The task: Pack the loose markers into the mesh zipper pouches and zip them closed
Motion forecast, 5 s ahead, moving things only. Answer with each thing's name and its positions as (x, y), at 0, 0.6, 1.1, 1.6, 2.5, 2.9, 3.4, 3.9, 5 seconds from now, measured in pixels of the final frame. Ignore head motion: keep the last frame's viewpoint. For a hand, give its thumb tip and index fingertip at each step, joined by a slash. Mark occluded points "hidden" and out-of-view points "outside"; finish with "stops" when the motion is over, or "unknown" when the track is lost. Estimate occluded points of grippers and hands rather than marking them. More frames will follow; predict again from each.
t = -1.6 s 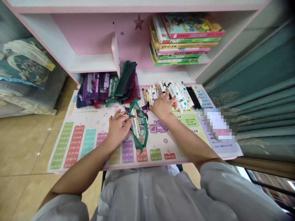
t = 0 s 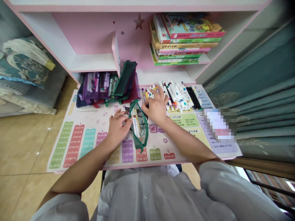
yellow and black marker: (147, 96) (147, 96) (147, 96) (147, 96) (147, 96) (147, 96) (147, 96) (145, 108) (136, 121)
left hand: (131, 119)/(129, 126) (131, 119)/(129, 125) (131, 119)/(130, 125) (128, 120)/(127, 124) (127, 120)/(126, 124) (127, 120)/(126, 124) (127, 120)/(126, 123) (126, 120)/(126, 124) (124, 120)/(128, 121)
right hand: (143, 105)/(144, 107) (143, 104)/(145, 101) (140, 102)/(142, 99) (145, 115)/(147, 121) (143, 108)/(144, 111) (147, 105)/(149, 104) (149, 107)/(148, 105) (147, 117)/(149, 121) (146, 101)/(138, 99)

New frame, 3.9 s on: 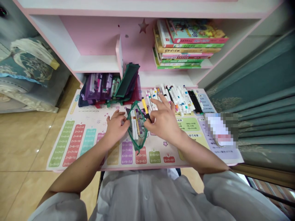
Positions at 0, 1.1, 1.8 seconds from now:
green mesh zipper pouch: (137, 126) (136, 126) (130, 127)
yellow and black marker: (146, 110) (136, 122) (132, 126)
left hand: (127, 121)/(127, 125) (124, 121)/(128, 122) (120, 121)/(120, 124)
right hand: (148, 119)/(149, 123) (147, 103)/(140, 100) (151, 116)/(149, 118)

